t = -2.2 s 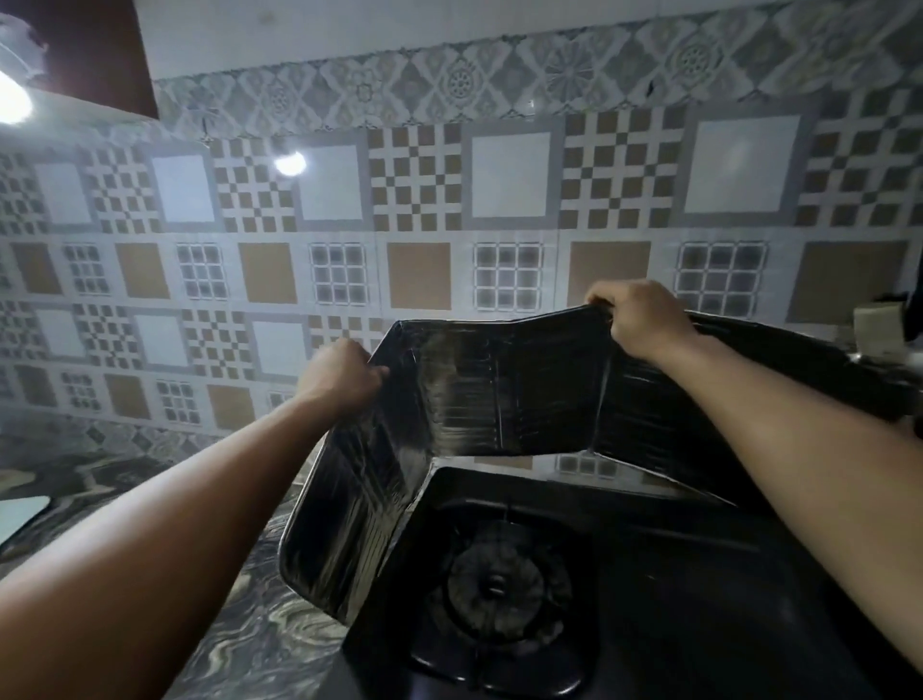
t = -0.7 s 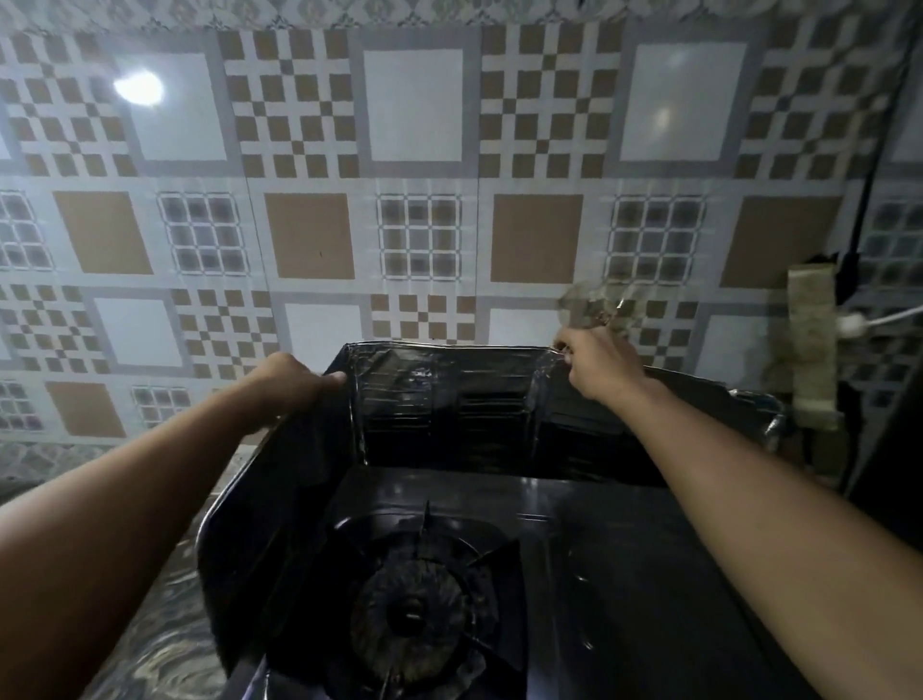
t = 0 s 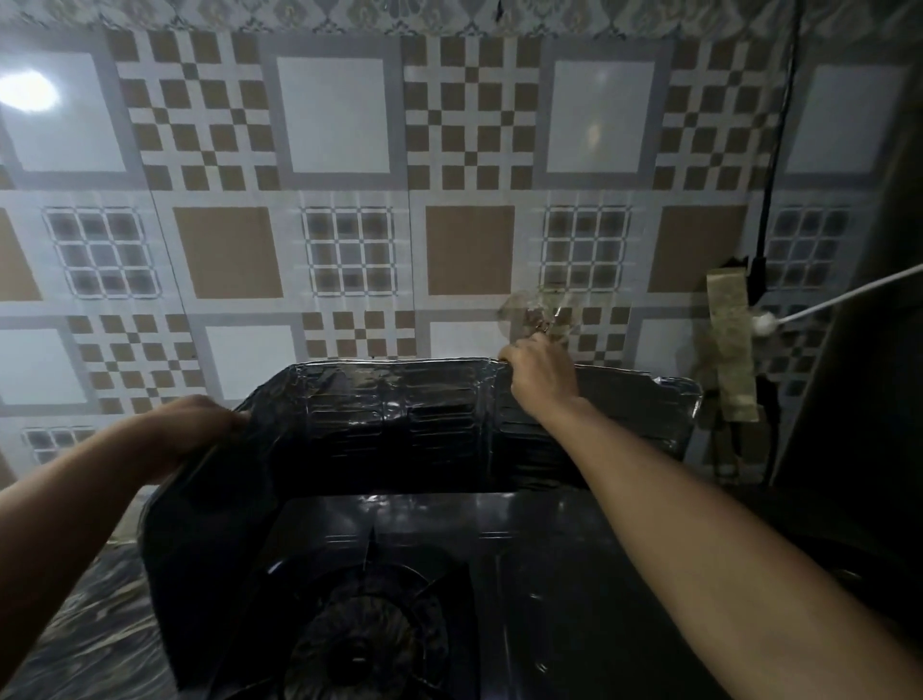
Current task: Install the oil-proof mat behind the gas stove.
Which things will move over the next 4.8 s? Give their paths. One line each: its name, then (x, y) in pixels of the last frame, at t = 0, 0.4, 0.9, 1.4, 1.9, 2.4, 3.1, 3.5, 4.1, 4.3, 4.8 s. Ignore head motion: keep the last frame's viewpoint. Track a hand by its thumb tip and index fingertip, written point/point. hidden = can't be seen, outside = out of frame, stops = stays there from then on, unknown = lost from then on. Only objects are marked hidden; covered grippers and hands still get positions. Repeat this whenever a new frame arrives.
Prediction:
left hand: (251, 425)/(238, 441) (247, 438)/(240, 452) (253, 409)/(247, 447) (247, 413)/(229, 443) (251, 419)/(219, 444) (238, 433)/(233, 431) (248, 425)/(238, 428) (248, 429)/(235, 431) (236, 432)/(226, 435) (234, 432)/(221, 435) (220, 429)/(209, 440)
right hand: (529, 361)/(504, 350) (529, 405)/(527, 377) (501, 367)/(488, 349) (490, 356)/(493, 355) (530, 350)/(527, 343) (665, 373)/(646, 360) (640, 379)/(630, 372) (634, 375)/(632, 377) (621, 374)/(634, 376) (612, 379)/(623, 376) (593, 341)/(613, 364)

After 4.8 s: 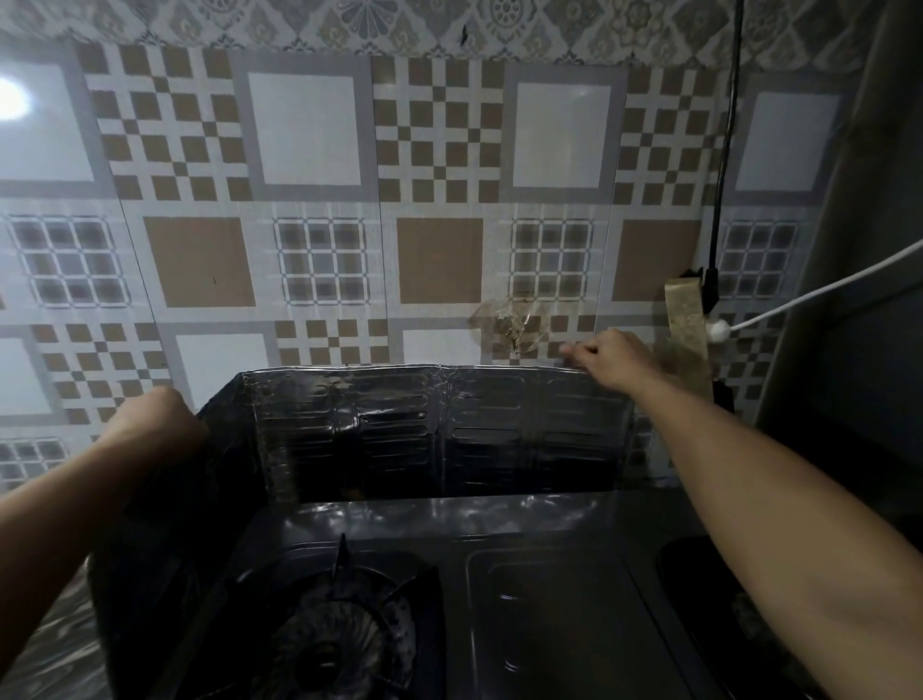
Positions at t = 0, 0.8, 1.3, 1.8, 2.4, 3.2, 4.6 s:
foldable foil oil-proof mat: (352, 434) (347, 436) (342, 435) (329, 453) (306, 469) (322, 445) (331, 440)
left hand: (186, 439)/(174, 450) (193, 419)/(157, 448) (185, 428)/(150, 457) (163, 449)/(132, 456) (140, 479)/(114, 503) (88, 554)/(71, 576) (201, 560)/(213, 575)
right hand: (558, 348)/(578, 371) (401, 378)/(402, 353) (333, 383)/(335, 365) (234, 402)/(217, 379) (213, 412)/(208, 410) (314, 396)/(307, 355) (357, 408)/(338, 360)

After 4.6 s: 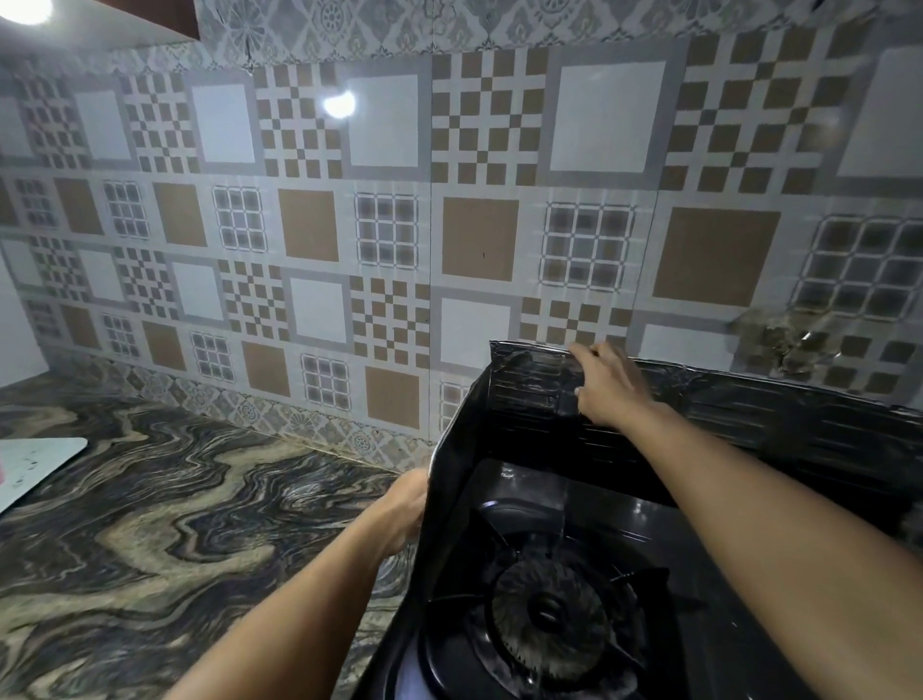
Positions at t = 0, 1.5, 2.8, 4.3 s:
foldable foil oil-proof mat: (567, 414) (561, 413) (598, 401) (543, 434)
left hand: (459, 485)/(466, 500) (400, 447)/(416, 444) (406, 481)/(449, 535) (398, 466)/(432, 527)
right hand: (587, 391)/(575, 341) (587, 405)/(575, 343) (490, 354)/(503, 350) (477, 369)/(462, 380)

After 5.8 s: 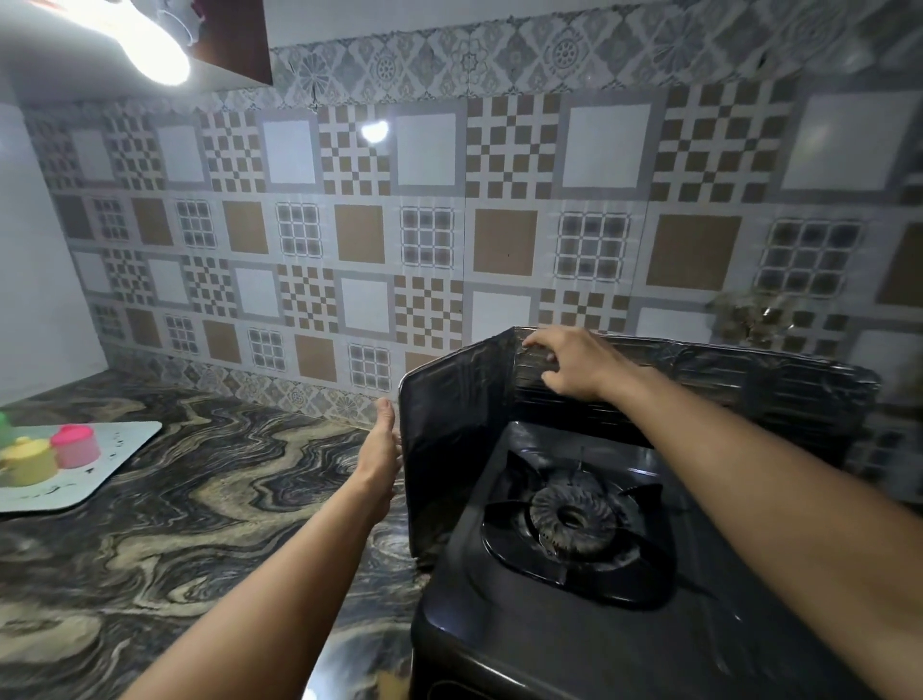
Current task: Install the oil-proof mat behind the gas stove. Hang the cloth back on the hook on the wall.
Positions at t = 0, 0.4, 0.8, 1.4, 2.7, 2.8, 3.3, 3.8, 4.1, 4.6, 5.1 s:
foldable foil oil-proof mat: (584, 407) (558, 391) stops
brown cloth: (392, 687) (392, 687) outside outside (439, 651) (449, 622) (520, 565) (637, 512) (680, 418) (837, 415) (831, 432)
left hand: (390, 399)/(429, 454) (401, 504)/(399, 526) outside outside (438, 543)/(429, 565) (442, 513)/(436, 537) (512, 423)/(496, 428) (640, 300)/(613, 359) (662, 247)/(673, 261) (808, 377)/(754, 339) (785, 353)/(766, 373)
right hand: (552, 373)/(526, 340) (526, 444)/(511, 414) (436, 632)/(437, 619) outside (484, 554)/(486, 510) (526, 543)/(510, 496) (623, 464)/(609, 471) (661, 422)/(664, 424) (729, 459)/(723, 455) (886, 325)/(872, 336) (853, 359)/(880, 392)

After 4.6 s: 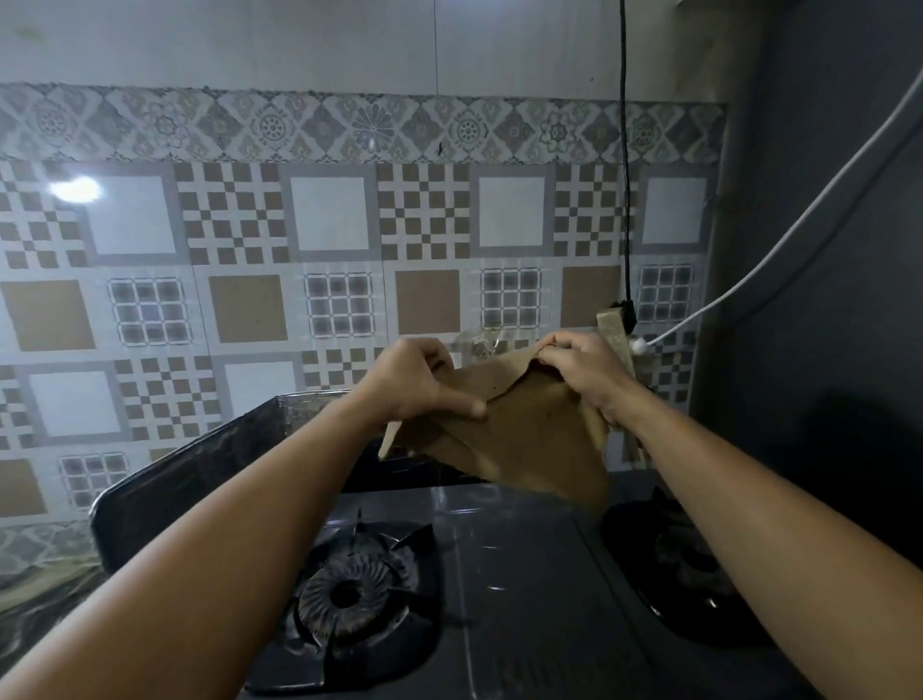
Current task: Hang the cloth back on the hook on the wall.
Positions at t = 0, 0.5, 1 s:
left hand: (486, 405)/(453, 379) (490, 382)/(477, 403) (458, 388)/(484, 392)
right hand: (532, 352)/(526, 362) (536, 377)/(554, 399) (533, 380)/(511, 381)

